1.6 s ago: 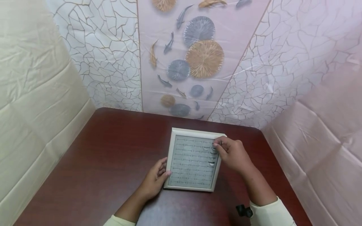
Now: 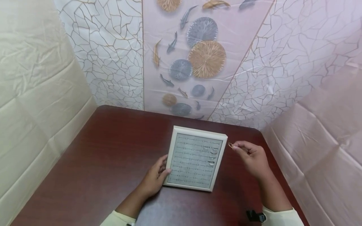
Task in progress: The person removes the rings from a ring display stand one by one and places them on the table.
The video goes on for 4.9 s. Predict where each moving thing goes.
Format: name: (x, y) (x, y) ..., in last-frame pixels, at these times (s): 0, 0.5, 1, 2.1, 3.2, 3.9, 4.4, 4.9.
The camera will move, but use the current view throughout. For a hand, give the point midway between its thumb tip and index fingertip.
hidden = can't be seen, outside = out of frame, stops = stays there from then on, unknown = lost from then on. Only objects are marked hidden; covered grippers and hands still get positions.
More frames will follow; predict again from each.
gold ring: (231, 145) (229, 150) (226, 162) (226, 166) stops
right hand: (235, 147) (234, 151) (229, 160) (231, 162) (220, 145) (217, 151) stops

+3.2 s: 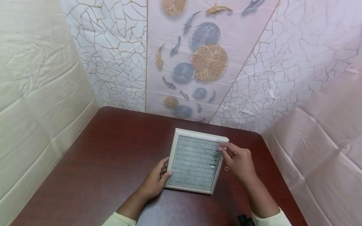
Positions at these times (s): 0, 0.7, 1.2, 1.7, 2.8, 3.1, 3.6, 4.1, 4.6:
thin pale metal ring: (215, 153) (216, 153) (216, 153) (215, 153) (218, 154) (220, 155) (224, 157) (230, 160) (230, 166)
right hand: (221, 147) (218, 153) (218, 154) (219, 155) (222, 157) (224, 158) (228, 160) (233, 162) (232, 167)

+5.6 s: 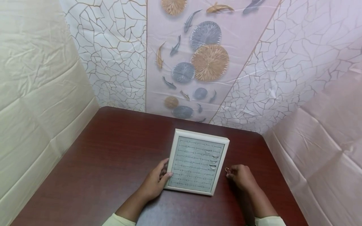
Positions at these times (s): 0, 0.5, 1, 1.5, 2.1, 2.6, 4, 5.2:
right hand: (230, 173) (232, 173) (233, 173) (233, 169) (227, 164) unknown

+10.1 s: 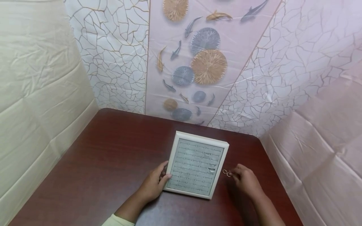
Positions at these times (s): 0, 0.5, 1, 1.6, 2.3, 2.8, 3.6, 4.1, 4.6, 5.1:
slim dark silver ring: (212, 166) (212, 166) (212, 166) (212, 166) (212, 166) (212, 166) (212, 166) (215, 167) (225, 165) (232, 177)

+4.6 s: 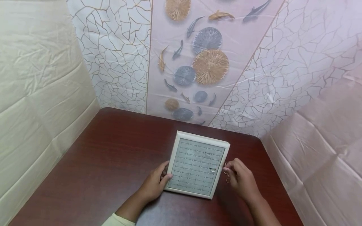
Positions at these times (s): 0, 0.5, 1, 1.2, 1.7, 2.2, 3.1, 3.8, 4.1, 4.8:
slim dark silver ring: (226, 166) (232, 177) (230, 187) (230, 187) (230, 188) (230, 188) hidden hidden hidden hidden
right hand: (228, 168) (234, 176) (233, 185) (233, 186) (232, 187) (232, 186) (219, 171) (217, 172) (217, 173) (218, 176)

